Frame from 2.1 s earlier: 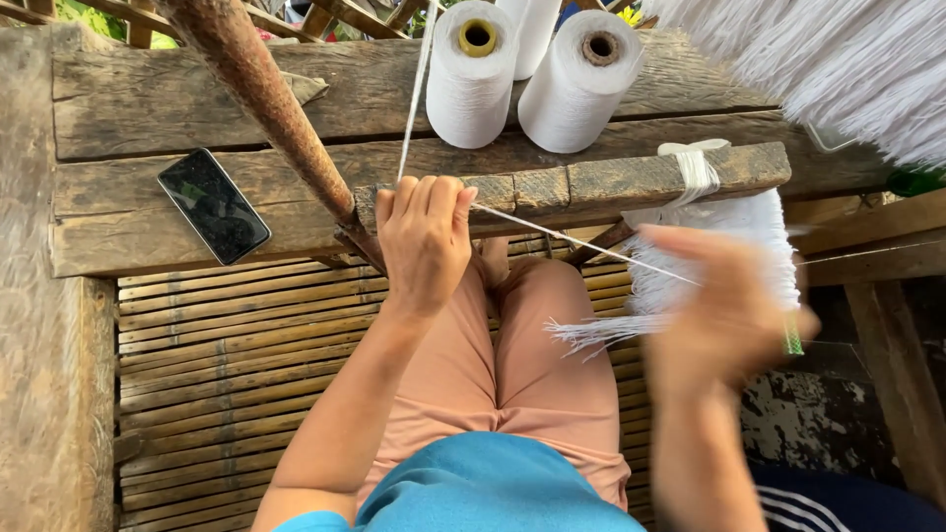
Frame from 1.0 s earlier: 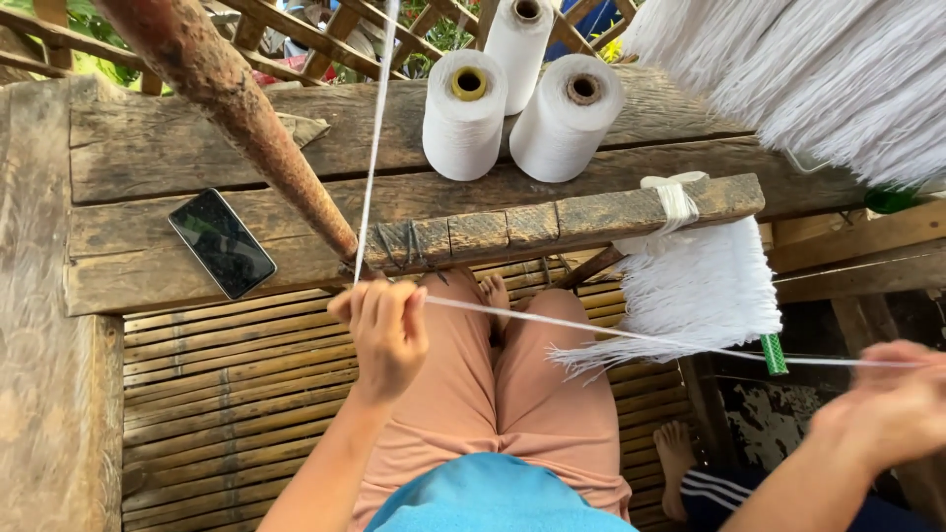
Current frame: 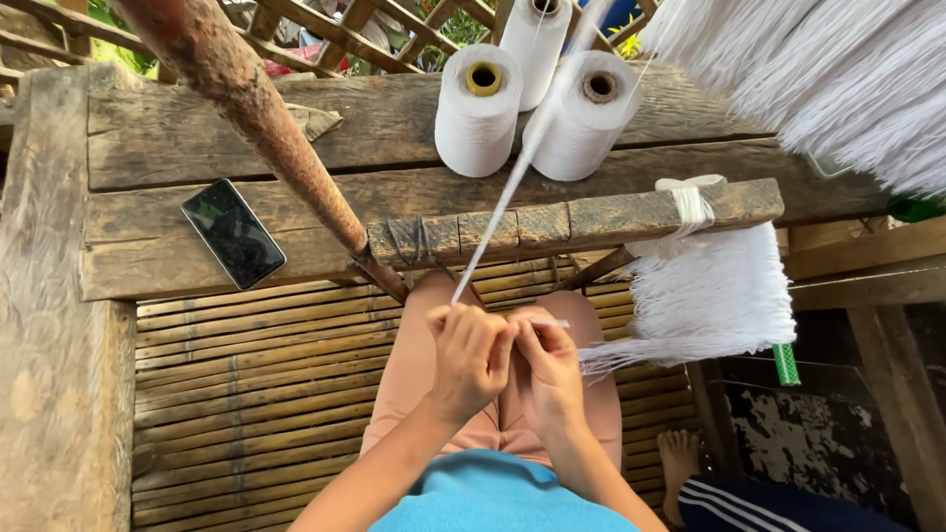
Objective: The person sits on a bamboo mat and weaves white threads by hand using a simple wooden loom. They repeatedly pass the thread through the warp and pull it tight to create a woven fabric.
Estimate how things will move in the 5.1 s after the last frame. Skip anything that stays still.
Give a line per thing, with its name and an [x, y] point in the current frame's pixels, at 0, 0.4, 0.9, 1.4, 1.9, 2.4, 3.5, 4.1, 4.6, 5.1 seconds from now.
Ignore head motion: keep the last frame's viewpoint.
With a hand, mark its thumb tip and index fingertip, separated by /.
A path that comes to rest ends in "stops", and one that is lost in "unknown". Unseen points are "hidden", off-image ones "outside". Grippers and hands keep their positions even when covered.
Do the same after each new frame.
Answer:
white thread strand: [464, 281] [500, 289] [515, 226] [502, 337] [516, 240] [433, 219] [450, 236] [510, 259] [454, 286] [520, 243]
left hand: [512, 327]/[503, 339] [431, 264]/[430, 274] [489, 203]/[471, 219] [480, 322]/[476, 340] [491, 216]/[473, 229] [493, 249]/[486, 261] [498, 270]/[495, 280] [468, 233]/[460, 247] [496, 332]/[487, 337] [494, 218]/[479, 233]
right hand: [521, 320]/[515, 321] outside/[944, 372] [559, 249]/[548, 248] [584, 350]/[578, 353] [596, 259]/[576, 261] [507, 288]/[497, 278] [511, 286]/[497, 275] [908, 347]/[833, 322] [533, 333]/[524, 331] [765, 345]/[662, 294]

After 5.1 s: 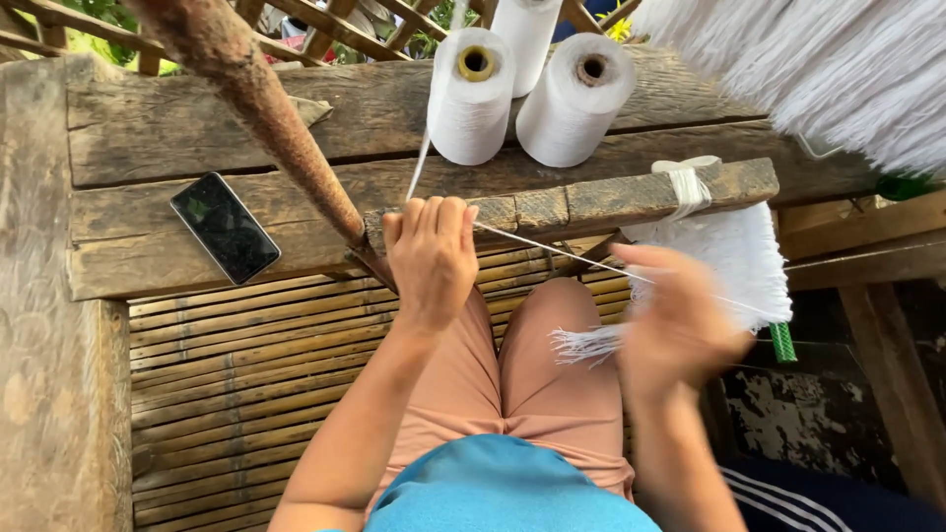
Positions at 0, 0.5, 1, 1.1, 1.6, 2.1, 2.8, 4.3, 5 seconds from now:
white thread strand: [503, 233] [478, 324] [514, 233] [505, 228] [490, 296] [446, 236] [510, 224] [476, 305] [449, 277]
left hand: [475, 209]/[462, 225] [437, 314]/[442, 323] [490, 201]/[476, 223] [492, 216]/[483, 230] [406, 277]/[406, 284] [504, 263]/[492, 275] [483, 196]/[467, 213] [395, 284]/[396, 293] [497, 321]/[489, 329]
right hand: [740, 325]/[642, 280] [574, 351]/[581, 340] [549, 254]/[547, 240] [523, 265]/[519, 254] [866, 362]/[857, 376] [515, 265]/[504, 256] [571, 241]/[556, 243] [801, 369]/[809, 367] [523, 321]/[517, 324]

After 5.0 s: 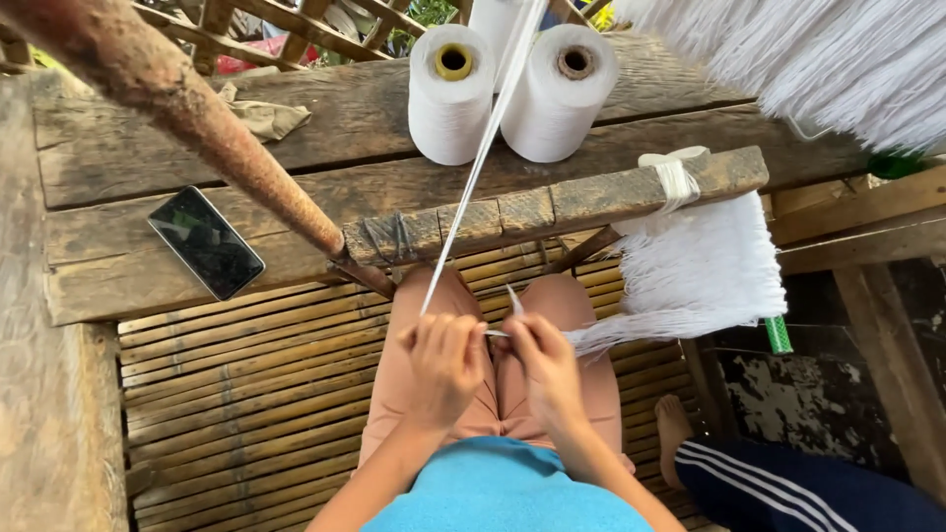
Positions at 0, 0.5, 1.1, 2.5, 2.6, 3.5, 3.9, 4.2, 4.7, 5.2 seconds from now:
white thread strand: [433, 284] [494, 234] [487, 242] [479, 229] [488, 224] [445, 245] [484, 271] [490, 219] [497, 323] [497, 216]
left hand: [482, 326]/[475, 334] [467, 211]/[454, 225] [454, 219]/[443, 232] [449, 207]/[441, 222] [456, 199]/[440, 216] [506, 292]/[502, 301] [404, 256]/[408, 267] [455, 188]/[446, 212] [462, 315]/[468, 327] [463, 191]/[449, 208]
right hand: [510, 323]/[504, 326] [778, 331]/[668, 268] [536, 252]/[524, 257] [779, 211]/[746, 245] [562, 233]/[544, 239] [514, 281]/[513, 283] [847, 308]/[876, 305] [545, 245]/[538, 232] [581, 330]/[572, 330] [582, 236]/[565, 239]

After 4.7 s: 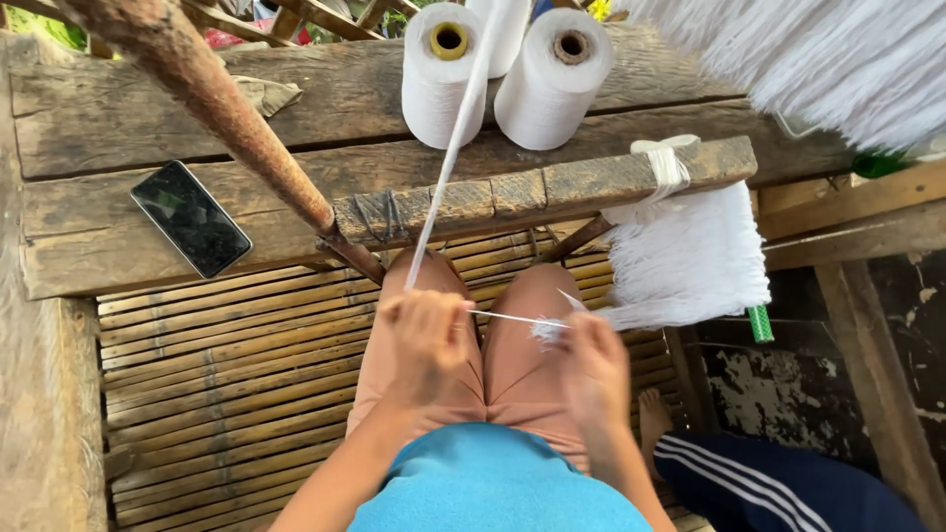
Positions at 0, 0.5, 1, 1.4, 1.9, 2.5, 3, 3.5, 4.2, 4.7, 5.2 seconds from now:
white thread strand: [495, 315] [500, 206] [474, 297] [506, 206] [486, 304] [499, 207] [466, 287] [493, 213] [501, 204] [484, 301] [507, 206]
left hand: [461, 305]/[466, 317] [466, 179]/[451, 197] [430, 284]/[432, 290] [475, 185]/[459, 197] [448, 291]/[448, 298] [481, 188]/[469, 206] [379, 266]/[378, 275] [481, 213]/[468, 226] [469, 180]/[457, 195] [450, 286]/[448, 298] [473, 174]/[456, 196]
right hand: [578, 324]/[569, 323] [583, 229]/[567, 231] [609, 318]/[612, 320] [739, 318]/[646, 257] [579, 320]/[581, 317] [542, 238]/[536, 229] [792, 342]/[796, 352] [527, 247]/[515, 247] [804, 286]/[710, 247] [561, 314]/[553, 313] [582, 229]/[565, 223]

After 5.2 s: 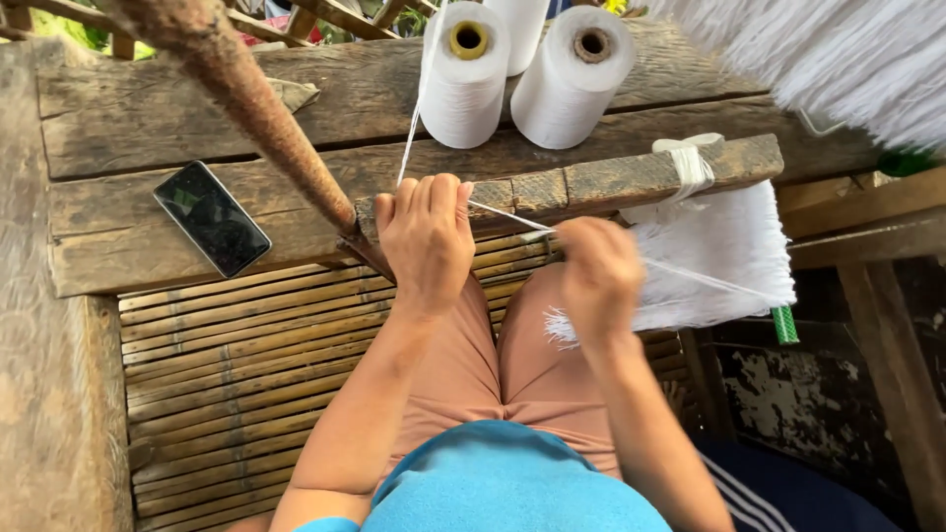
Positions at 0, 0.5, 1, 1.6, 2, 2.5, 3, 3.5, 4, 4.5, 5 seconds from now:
white thread strand: [503, 214] [463, 302] [500, 214] [482, 275] [508, 218] [493, 290] [456, 214] [489, 234] [444, 225] [506, 217] [447, 237]
left hand: [467, 184]/[451, 204] [412, 286]/[407, 296] [483, 192]/[464, 211] [408, 255]/[401, 259] [494, 213]/[478, 234] [426, 273]/[424, 279] [500, 247]/[496, 266] [428, 207]/[426, 221] [503, 262]/[487, 280] [463, 194]/[452, 204] [502, 278]/[488, 286]
right hand: [578, 238]/[561, 232] [651, 342]/[661, 333] [545, 244]/[539, 244] [930, 329]/[908, 331] [534, 252]/[525, 250] [915, 342]/[908, 357] [512, 258]/[502, 252] [924, 294]/[889, 303] [500, 267]/[492, 260] [944, 274]/[931, 265] [518, 277]/[510, 278]

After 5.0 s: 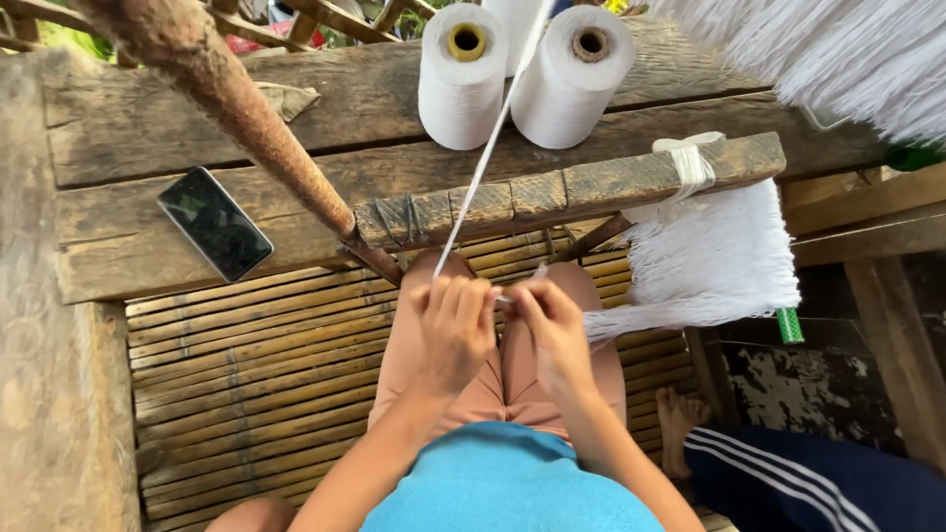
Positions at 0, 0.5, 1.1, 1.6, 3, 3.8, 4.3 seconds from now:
white thread strand: [446, 251] [511, 224] [471, 299] [508, 216] [484, 292] [505, 257] [480, 245]
left hand: [501, 292]/[487, 299] [480, 196]/[468, 214] [415, 286]/[410, 292] [486, 190]/[467, 205] [443, 277]/[441, 287] [497, 256]/[490, 268] [549, 293]/[547, 278]
right hand: [517, 288]/[510, 289] [822, 331]/[700, 258] [676, 343]/[686, 337] [557, 240]/[551, 243] [658, 341]/[670, 337] [516, 263]/[514, 262] [551, 286]/[545, 297]

